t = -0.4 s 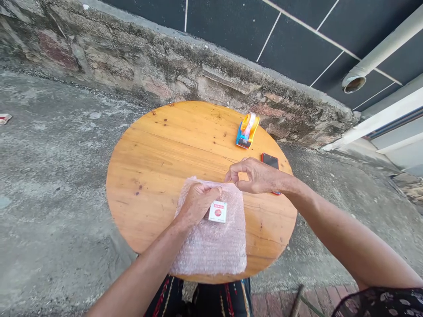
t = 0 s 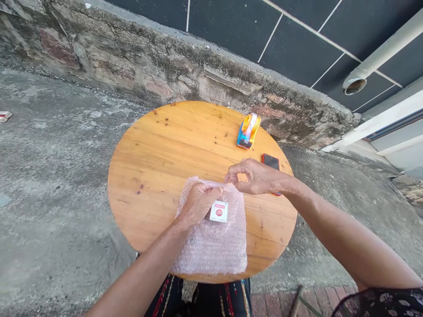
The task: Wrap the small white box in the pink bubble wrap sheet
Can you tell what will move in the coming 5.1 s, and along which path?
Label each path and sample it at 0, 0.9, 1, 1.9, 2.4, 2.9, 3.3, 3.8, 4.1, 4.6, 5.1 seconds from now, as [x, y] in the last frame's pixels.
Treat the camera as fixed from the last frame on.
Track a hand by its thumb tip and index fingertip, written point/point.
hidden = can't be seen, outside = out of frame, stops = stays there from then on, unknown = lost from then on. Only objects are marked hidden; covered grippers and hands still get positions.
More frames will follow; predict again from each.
pink bubble wrap sheet: [213, 230] [213, 229] [212, 228] [211, 228] [215, 228] [216, 224] [215, 224] stops
left hand: [225, 189]/[222, 199] [225, 188]/[221, 197] [224, 187]/[221, 198] [217, 180]/[220, 182] [216, 179]/[220, 182] [215, 180]/[217, 183] [215, 176]/[217, 170] [219, 174]/[221, 175] [221, 172]/[222, 177] [214, 172]/[216, 174] [202, 169]/[203, 169]
right hand: [240, 186]/[235, 188] [238, 188]/[234, 192] [237, 188]/[234, 192] [252, 188]/[249, 185] [232, 183]/[229, 176] [228, 176]/[227, 178] [227, 175]/[225, 176] [223, 175]/[222, 175] [225, 174]/[224, 176] [226, 173]/[225, 173] [229, 171]/[230, 174]

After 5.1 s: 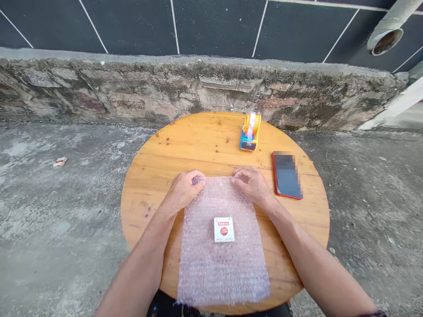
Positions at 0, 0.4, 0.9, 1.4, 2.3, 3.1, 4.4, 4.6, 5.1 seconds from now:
pink bubble wrap sheet: [223, 238] [220, 225] [218, 222] [217, 218] [218, 218] [216, 220] stops
small white box with red logo: [224, 230] [224, 230] [224, 230] [224, 230] [224, 230] [224, 230] [218, 224] stops
left hand: [203, 182]/[204, 182] [203, 175]/[204, 168] [197, 179]/[199, 165] [196, 173]/[195, 161] [195, 169]/[195, 161] [183, 168]/[185, 157] [205, 256]/[213, 252] stops
right hand: [233, 179]/[234, 183] [233, 175]/[235, 177] [240, 174]/[240, 175] [240, 172]/[242, 175] [242, 171]/[243, 174] [231, 204]/[230, 193] [220, 233]/[217, 214] [220, 230]/[216, 211] [220, 234]/[218, 211]

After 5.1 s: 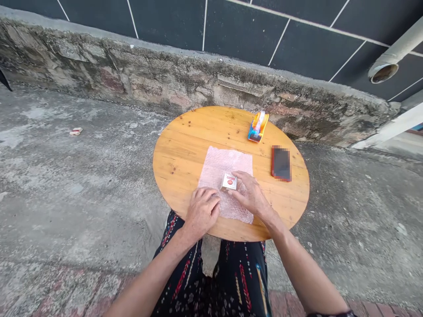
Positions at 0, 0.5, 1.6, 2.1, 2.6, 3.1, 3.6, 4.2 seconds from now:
pink bubble wrap sheet: [226, 183] [226, 183] [226, 183] [228, 183] [232, 172] [232, 174] stops
left hand: [217, 203]/[223, 202] [189, 211]/[196, 203] [222, 209]/[226, 209] [221, 210]/[228, 211] [231, 181]/[234, 183] [233, 184]/[236, 187] [226, 198]/[230, 201] [228, 194]/[233, 196]
right hand: [230, 189]/[231, 174] [249, 230]/[245, 214] [233, 187]/[233, 171] [232, 190]/[230, 172] [251, 192]/[248, 181] [255, 176]/[252, 173] [233, 193]/[226, 176] [232, 187]/[228, 171]

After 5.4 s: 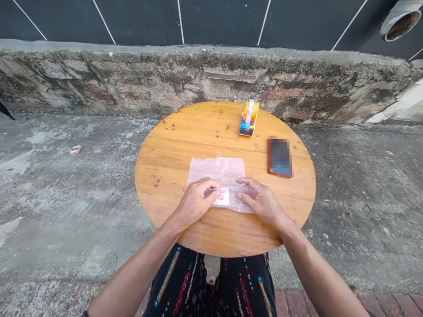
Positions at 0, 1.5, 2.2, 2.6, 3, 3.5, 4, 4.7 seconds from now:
left hand: [217, 192]/[221, 194] [181, 200]/[182, 194] [202, 198]/[197, 198] [202, 195]/[191, 188] [206, 197]/[201, 195] [211, 194]/[211, 190] [212, 199]/[208, 200] [212, 194]/[211, 193]
right hand: [239, 194]/[236, 183] [221, 201]/[217, 201] [220, 202]/[217, 199] [219, 204]/[217, 200] stops

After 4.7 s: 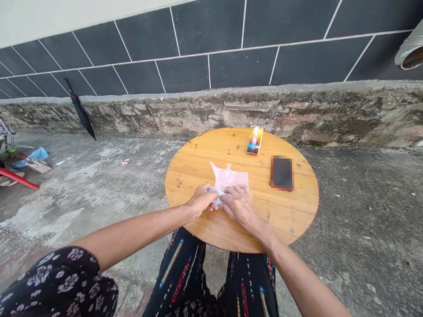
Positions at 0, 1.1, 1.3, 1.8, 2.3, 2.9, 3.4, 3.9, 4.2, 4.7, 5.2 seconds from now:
pink bubble wrap sheet: [228, 183] [232, 183] [231, 184] [233, 191] [231, 190] [230, 190] [229, 186] [228, 186] [228, 186] [227, 183] [224, 182]
left hand: [218, 196]/[217, 195] [217, 205]/[224, 206] [219, 204]/[222, 209] [222, 202]/[223, 206] [221, 202]/[224, 203] [222, 202]/[223, 204] [224, 203]/[224, 205] [224, 203]/[224, 206] [224, 203]/[224, 206] [225, 203]/[225, 205] [223, 202]/[226, 202]
right hand: [221, 204]/[220, 201] [225, 203]/[223, 188] [223, 203]/[222, 185] [255, 210]/[257, 206] [238, 203]/[241, 211] [237, 200]/[241, 206] [238, 201]/[242, 205] [233, 197]/[235, 201] [237, 200]/[239, 202] [232, 197]/[232, 200] [227, 203]/[223, 200]

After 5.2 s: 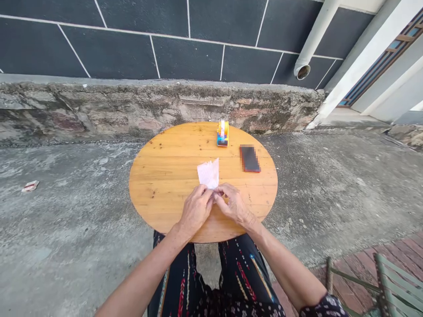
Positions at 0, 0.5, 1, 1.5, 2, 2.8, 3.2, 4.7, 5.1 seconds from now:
right hand: [218, 196]/[214, 195] [216, 201]/[209, 195] [222, 202]/[213, 190] [225, 200]/[217, 185] [228, 187]/[223, 183] [216, 180]/[212, 183] [213, 180]/[212, 186] [219, 207]/[213, 186] [217, 203]/[212, 188]

